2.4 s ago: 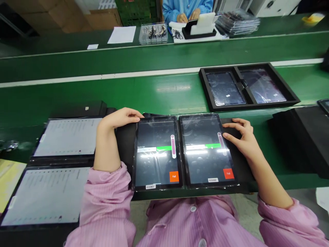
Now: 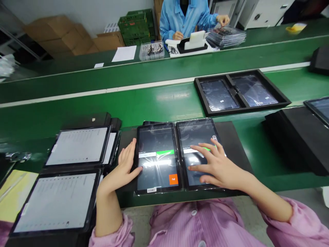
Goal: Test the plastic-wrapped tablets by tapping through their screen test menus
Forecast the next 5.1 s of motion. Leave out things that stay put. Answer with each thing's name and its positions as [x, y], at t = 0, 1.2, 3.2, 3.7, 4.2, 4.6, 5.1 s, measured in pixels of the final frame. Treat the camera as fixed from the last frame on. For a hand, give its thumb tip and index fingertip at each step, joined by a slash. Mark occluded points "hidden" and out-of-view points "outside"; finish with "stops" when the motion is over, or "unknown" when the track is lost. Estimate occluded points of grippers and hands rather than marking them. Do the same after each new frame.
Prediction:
black foam tray with two wrapped tablets: hidden hidden [176, 158] [182, 171] [182, 168] stops
left hand: [141, 164]/[135, 140] [177, 129]/[174, 129] [140, 139]/[139, 135] [130, 173]/[125, 169] [172, 137]/[172, 136] [172, 138]/[173, 129] [126, 172]/[122, 160]
right hand: [195, 182]/[189, 170] [212, 130]/[217, 121] unknown

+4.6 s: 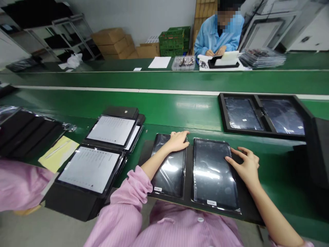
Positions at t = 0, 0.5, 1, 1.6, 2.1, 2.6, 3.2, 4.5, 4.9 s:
left hand: [187, 141]/[189, 134] [142, 159]/[140, 148] [151, 157]/[157, 152] [141, 145]/[142, 144] [150, 147]/[148, 143] [149, 151]/[150, 143] [153, 151]/[153, 142] [157, 154]/[152, 139] [180, 133]/[180, 135]
right hand: [227, 155]/[229, 151] [249, 177]/[253, 166] [229, 170]/[225, 165] [250, 166]/[246, 166] [243, 169]/[237, 168] [213, 182]/[211, 179] [202, 188]/[200, 178] [224, 173]/[226, 154] [220, 135]/[215, 140]

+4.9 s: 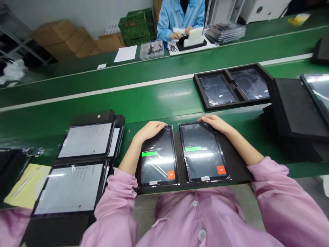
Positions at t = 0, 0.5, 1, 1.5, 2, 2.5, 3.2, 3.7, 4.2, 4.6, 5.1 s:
left hand: [163, 126]/[165, 128] [167, 130]/[166, 131] [165, 127]/[166, 129] [162, 124]/[166, 126] [163, 125]/[165, 125] [163, 125]/[164, 123] [166, 127]/[167, 127] [173, 136]/[168, 129] [172, 133]/[167, 129] [173, 132]/[167, 128] [168, 151]/[171, 121]
right hand: [201, 117]/[198, 123] [197, 128]/[197, 126] [198, 122]/[197, 124] [202, 124]/[197, 122] [203, 119]/[197, 122] [198, 121]/[196, 121] [215, 133]/[215, 125] [216, 136]/[216, 135] [217, 136]/[216, 133] [218, 136]/[216, 133] [215, 137]/[208, 132]

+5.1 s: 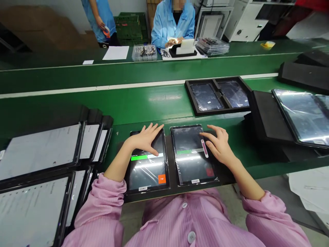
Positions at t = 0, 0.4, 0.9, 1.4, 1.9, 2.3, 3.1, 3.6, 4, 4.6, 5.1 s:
black foam tray with two wrapped tablets: [171, 158] [171, 158] [171, 158] [170, 160] [171, 141] [174, 142] [174, 142] [173, 144] [171, 142] stops
left hand: [159, 155]/[163, 125] [159, 153]/[161, 124] [136, 129]/[135, 135] [139, 116]/[138, 135] [144, 99]/[146, 120] [152, 113]/[150, 121] [136, 119]/[135, 121] [134, 122]/[137, 125] stops
right hand: [205, 141]/[199, 137] [208, 150]/[198, 151] [216, 139]/[213, 136] [215, 140]/[216, 134] [211, 124]/[212, 121] [214, 126]/[214, 123] [213, 125]/[215, 125] [214, 123]/[215, 126] [218, 114]/[222, 122] [218, 111]/[222, 124] [238, 111]/[234, 115]

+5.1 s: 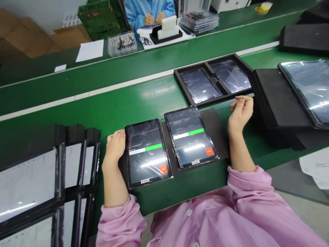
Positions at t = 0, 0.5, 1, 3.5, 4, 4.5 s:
black foam tray with two wrapped tablets: [169, 145] [168, 145] [169, 146] [200, 122] outside outside
left hand: [121, 131]/[127, 132] [122, 132]/[127, 131] [133, 176]/[124, 138] unknown
right hand: [240, 99]/[235, 104] [213, 108]/[226, 120] [183, 156]/[190, 160] outside/[304, 150] outside [229, 138]/[227, 134]

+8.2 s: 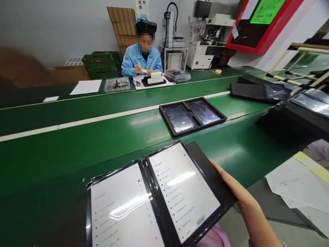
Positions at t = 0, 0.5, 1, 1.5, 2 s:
stack of black trays with white-screen tablets: [152, 199] [157, 201] [158, 199] [159, 197] [157, 194]
right hand: [218, 172]/[205, 161] [225, 163]/[218, 160] [207, 165]/[203, 154] [187, 191]/[182, 183] [190, 182]/[179, 188]

